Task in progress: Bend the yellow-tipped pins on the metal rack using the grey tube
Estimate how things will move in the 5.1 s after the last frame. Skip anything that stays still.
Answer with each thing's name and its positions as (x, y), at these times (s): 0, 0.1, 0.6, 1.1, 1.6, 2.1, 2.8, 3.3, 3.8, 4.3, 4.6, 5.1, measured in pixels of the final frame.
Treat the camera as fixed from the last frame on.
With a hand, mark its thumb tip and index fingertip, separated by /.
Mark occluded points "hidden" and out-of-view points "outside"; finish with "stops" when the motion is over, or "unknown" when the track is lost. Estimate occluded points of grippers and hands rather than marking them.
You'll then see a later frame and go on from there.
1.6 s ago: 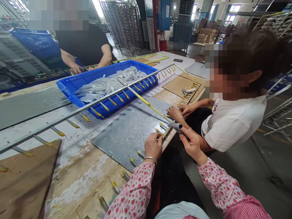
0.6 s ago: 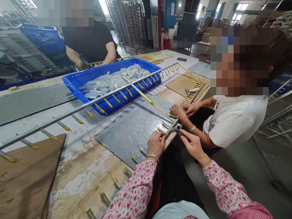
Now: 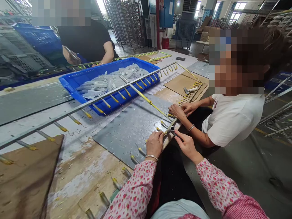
grey T-shaped tube tool: (172, 130) (173, 129) (171, 133) (180, 129) (171, 132) (174, 130) (172, 130) (175, 128) (170, 130) (177, 128) (175, 128) (171, 131)

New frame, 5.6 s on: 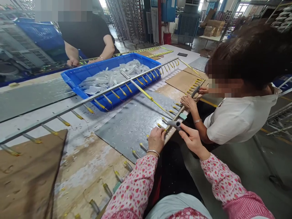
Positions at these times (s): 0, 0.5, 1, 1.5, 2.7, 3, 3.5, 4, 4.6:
grey T-shaped tube tool: (176, 125) (180, 123) (182, 125) (184, 121) (183, 118) (181, 119) (178, 121) (182, 119) (185, 120)
left hand: (164, 132)/(165, 131) (160, 130)/(159, 127) (161, 126)/(159, 122) (167, 124)/(167, 123) (167, 125)/(168, 125) (167, 125)/(168, 125) (166, 123)/(168, 124) (168, 126)/(168, 127) (167, 126)/(167, 126)
right hand: (179, 133)/(176, 125) (183, 130)/(182, 123) (184, 133)/(183, 126) (187, 128)/(185, 121) (184, 126)/(181, 119) (184, 126)/(181, 119) (181, 128)/(180, 121) (186, 127)/(184, 120) (185, 128)/(183, 121)

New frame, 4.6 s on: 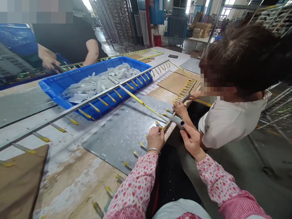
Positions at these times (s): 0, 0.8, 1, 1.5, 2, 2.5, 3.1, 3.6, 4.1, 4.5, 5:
grey T-shaped tube tool: (179, 123) (181, 126) (173, 124) (178, 126) (167, 126) (169, 124) (172, 125) (176, 124) (171, 125) (170, 125) (174, 124)
right hand: (180, 131)/(177, 124) (179, 132)/(177, 125) (178, 132)/(175, 125) (177, 132)/(174, 124) (174, 130)/(170, 124) (175, 131)/(170, 125) (176, 132)/(174, 125) (179, 132)/(177, 124) (176, 133)/(172, 126) (176, 132)/(172, 125) (176, 132)/(173, 123)

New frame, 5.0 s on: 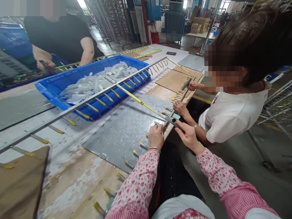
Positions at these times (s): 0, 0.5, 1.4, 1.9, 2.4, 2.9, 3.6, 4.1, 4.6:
grey T-shaped tube tool: (173, 122) (166, 127) (175, 119) (170, 123) (175, 119) (171, 121) (173, 122) stops

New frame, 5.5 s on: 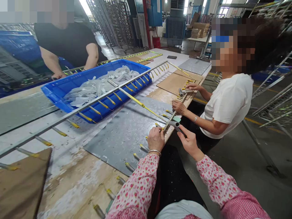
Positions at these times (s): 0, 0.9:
right hand: (178, 134)/(175, 126) (179, 139)/(178, 132)

